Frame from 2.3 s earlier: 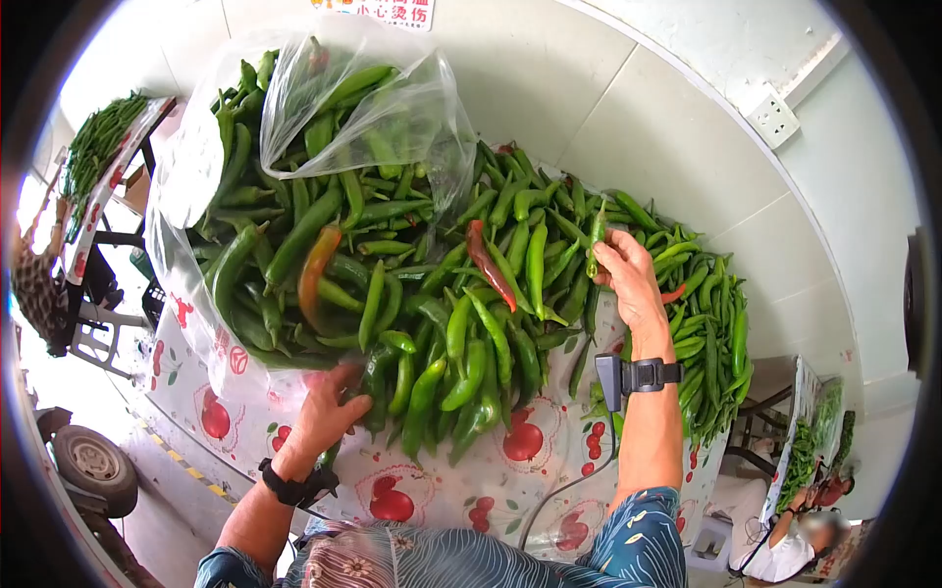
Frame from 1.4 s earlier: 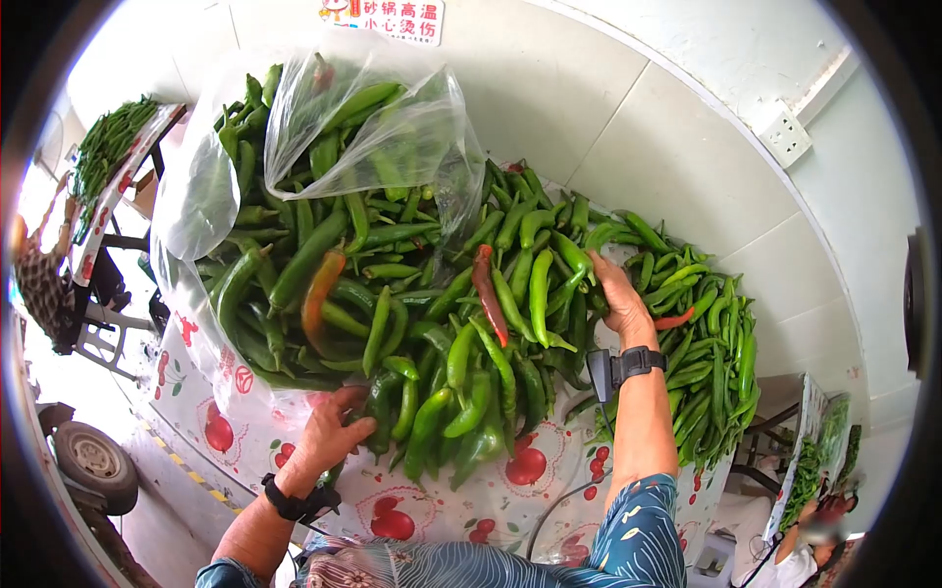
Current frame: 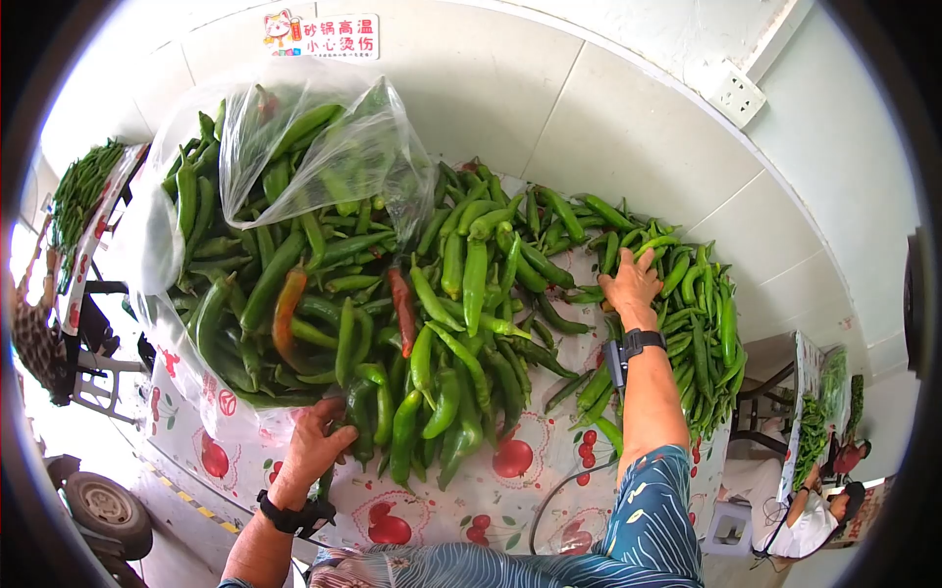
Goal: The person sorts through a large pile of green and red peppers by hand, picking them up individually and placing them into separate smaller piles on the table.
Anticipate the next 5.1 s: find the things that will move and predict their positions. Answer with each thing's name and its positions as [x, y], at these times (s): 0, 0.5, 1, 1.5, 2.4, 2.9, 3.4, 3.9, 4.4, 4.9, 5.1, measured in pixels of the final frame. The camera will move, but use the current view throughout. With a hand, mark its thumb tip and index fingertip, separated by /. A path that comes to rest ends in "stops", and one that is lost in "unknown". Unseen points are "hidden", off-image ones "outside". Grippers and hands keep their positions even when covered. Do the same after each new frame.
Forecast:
orange-red pepper: [642, 295] [642, 295] [642, 295] [642, 295] [608, 303] [576, 255] [565, 323] [589, 426] [453, 294] stops
long curved lime-green pepper: [655, 244] [593, 243] [587, 237] [526, 197] [500, 194] stops
right hand: [609, 280]/[628, 252] [567, 286]/[564, 249] [594, 262]/[607, 242] [526, 217]/[532, 206] [614, 308]/[611, 293] [605, 243]/[591, 231] [575, 333]/[569, 305] [574, 420]/[568, 380] [569, 319]/[575, 279] [585, 409]/[590, 387] [579, 397]/[591, 375]

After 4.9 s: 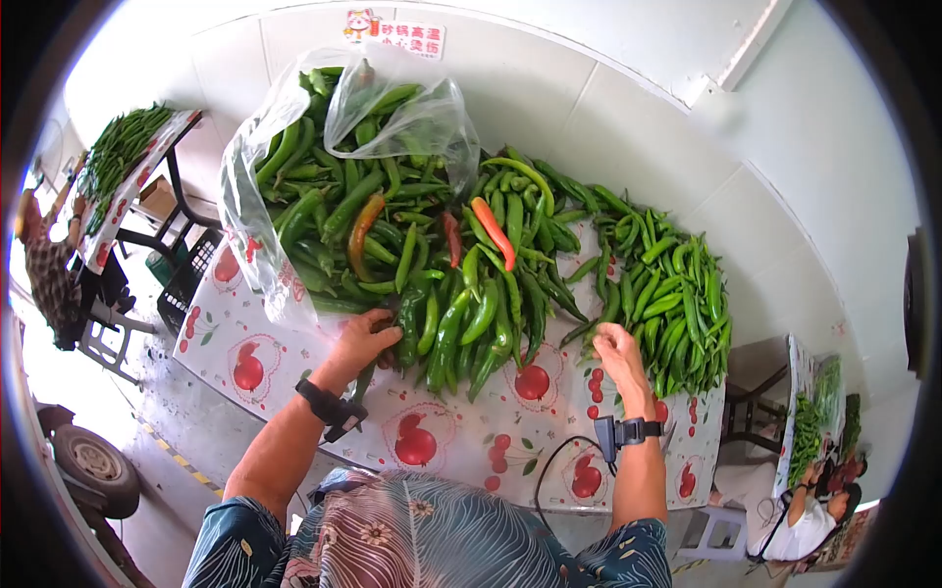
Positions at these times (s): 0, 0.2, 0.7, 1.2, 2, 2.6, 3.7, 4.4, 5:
right hand: [594, 339]/[598, 325] [589, 332]/[598, 317] [589, 307]/[589, 294] [598, 294]/[601, 281] [593, 324]/[601, 313] [563, 289]/[582, 265] [600, 265]/[606, 262] [604, 203]/[603, 198] [561, 316]/[573, 298]

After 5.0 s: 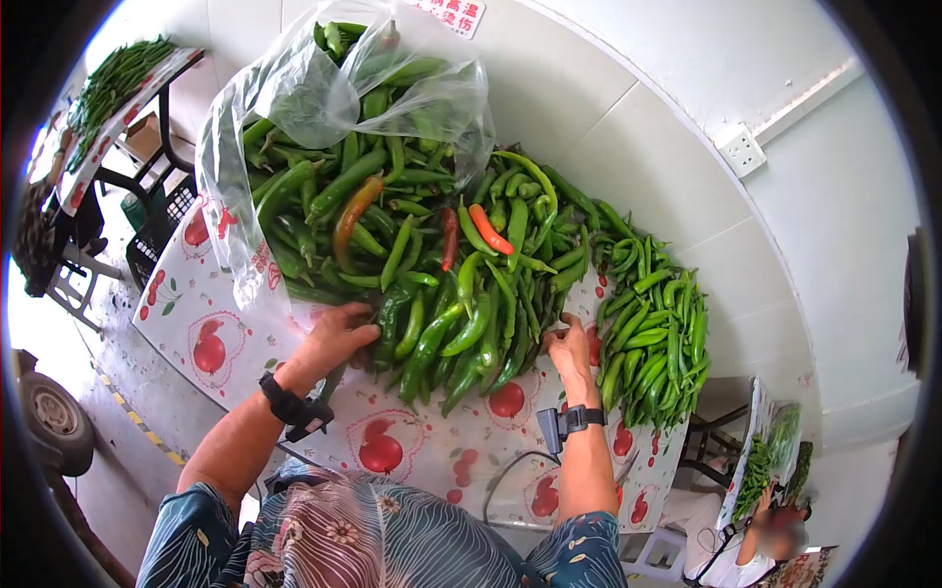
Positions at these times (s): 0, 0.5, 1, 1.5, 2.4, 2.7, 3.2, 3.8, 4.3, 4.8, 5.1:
slender light green pepper: hidden hidden hidden hidden [589, 404] [589, 404] [574, 396] [540, 401] stops
straight bright green pepper: hidden hidden hidden hidden hidden hidden hidden [609, 364] [575, 376] [529, 359] [532, 384]
right hand: [547, 335]/[561, 317] [564, 277]/[566, 285] [566, 261]/[563, 258] [586, 206]/[590, 202] [528, 377]/[533, 366] [532, 392]/[537, 379] [573, 418]/[583, 409] [596, 382]/[618, 361] [572, 397]/[584, 377] [556, 381]/[561, 355] [583, 350]/[594, 333]

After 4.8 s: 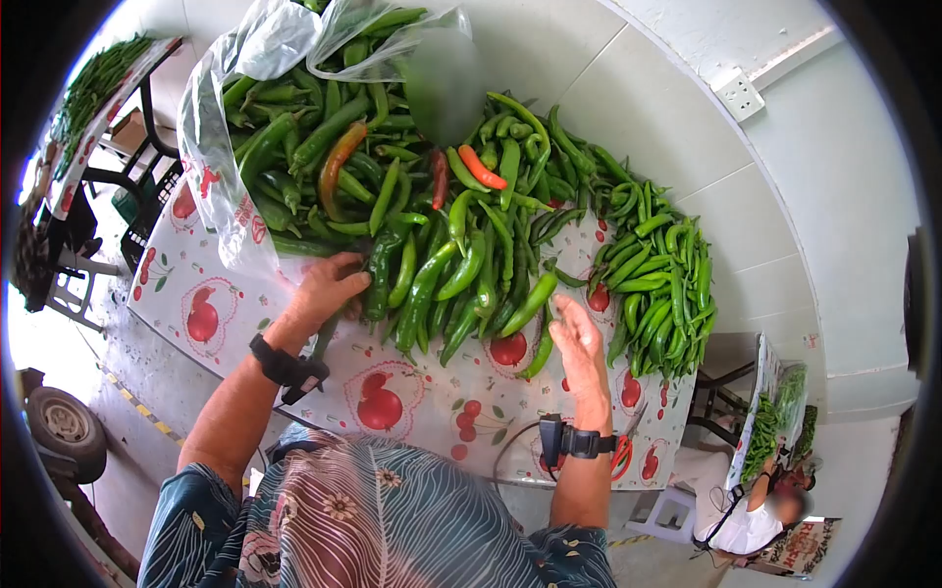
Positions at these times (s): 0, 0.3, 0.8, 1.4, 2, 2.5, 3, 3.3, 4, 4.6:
straight bright green pepper: [530, 303] [534, 330] stops
small curved dark green pepper: [567, 276] [566, 278] [609, 259] hidden hidden hidden hidden hidden hidden hidden
long bright green pepper: hidden hidden hidden hidden hidden hidden hidden hidden [594, 207] [608, 240]
right hand: [558, 323]/[563, 297] [586, 295]/[596, 277] [601, 275]/[604, 263] [589, 240]/[606, 229] [579, 245]/[581, 232] [616, 197]/[642, 181] [607, 186]/[634, 188] [607, 203]/[610, 190] [593, 227]/[603, 214] [613, 241]/[617, 226]

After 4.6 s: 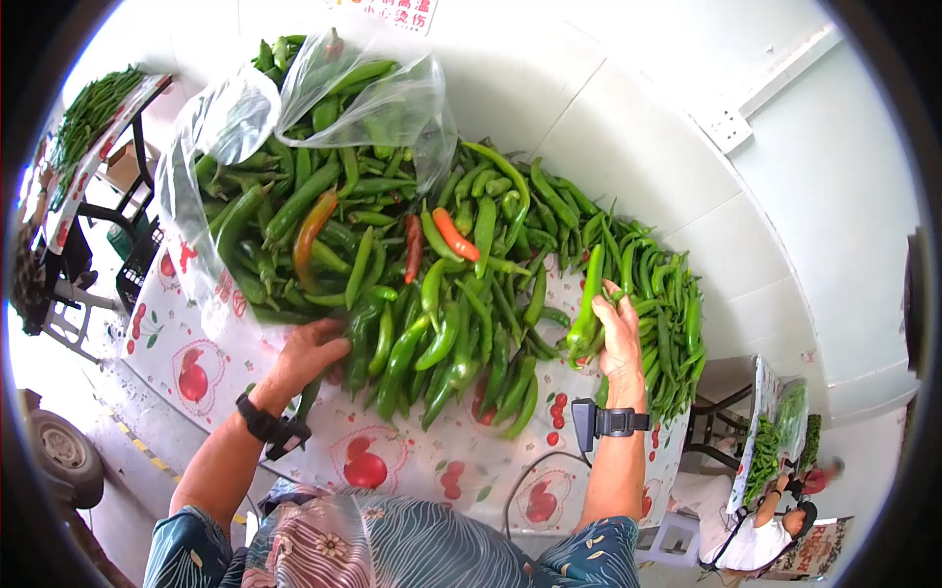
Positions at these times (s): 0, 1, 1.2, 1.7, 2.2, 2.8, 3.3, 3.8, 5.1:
large dark green pepper: [311, 394] [315, 428] [338, 419] [357, 419] [423, 345] hidden hidden hidden hidden
long bright green pepper: [589, 297] [526, 317] stops
handful of green peppers: hidden hidden hidden hidden hidden hidden hidden [596, 245] [575, 262]
left hand: [344, 344]/[344, 332] [339, 375]/[359, 355] [351, 364]/[378, 351] [373, 354]/[407, 352] [461, 251]/[466, 243] [477, 316]/[494, 272] [476, 318]/[494, 277] stops
right hand: [593, 301]/[598, 281] [545, 373]/[540, 357] [548, 375]/[542, 357] [550, 379]/[543, 364] [518, 383]/[521, 370] [602, 302]/[605, 288] [595, 228]/[622, 214] [587, 224]/[612, 212] [579, 251]/[591, 233]

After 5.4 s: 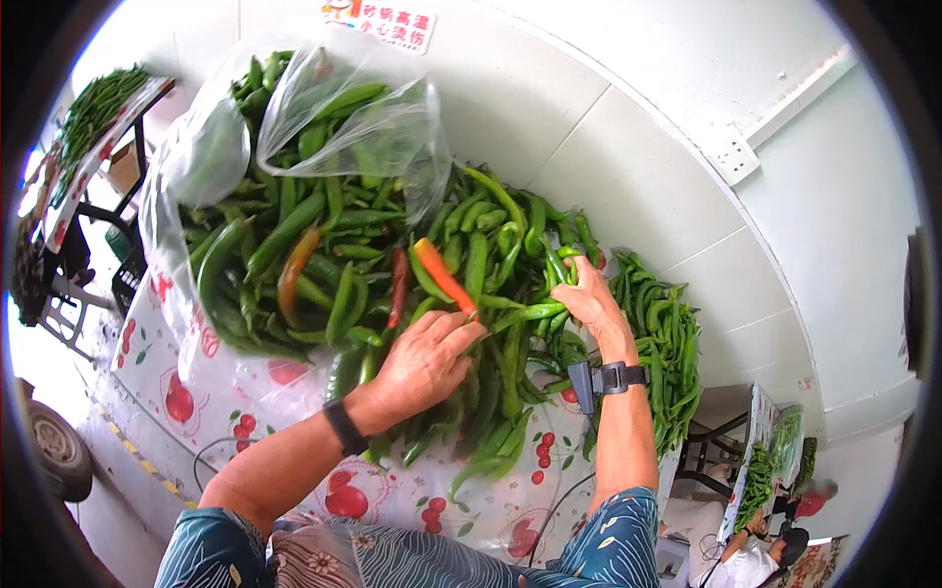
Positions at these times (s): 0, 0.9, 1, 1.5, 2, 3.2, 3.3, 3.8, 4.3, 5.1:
handful of green peppers: [552, 298] [539, 336] [530, 339] hidden hidden hidden hidden hidden hidden hidden
right hand: [558, 287]/[565, 260] [561, 313]/[556, 300] [556, 317]/[556, 299] [578, 331]/[578, 323] [579, 351]/[579, 334] [559, 383]/[572, 367] [558, 389]/[571, 371] [517, 387]/[537, 351] [594, 377]/[614, 353] [563, 389]/[574, 377]

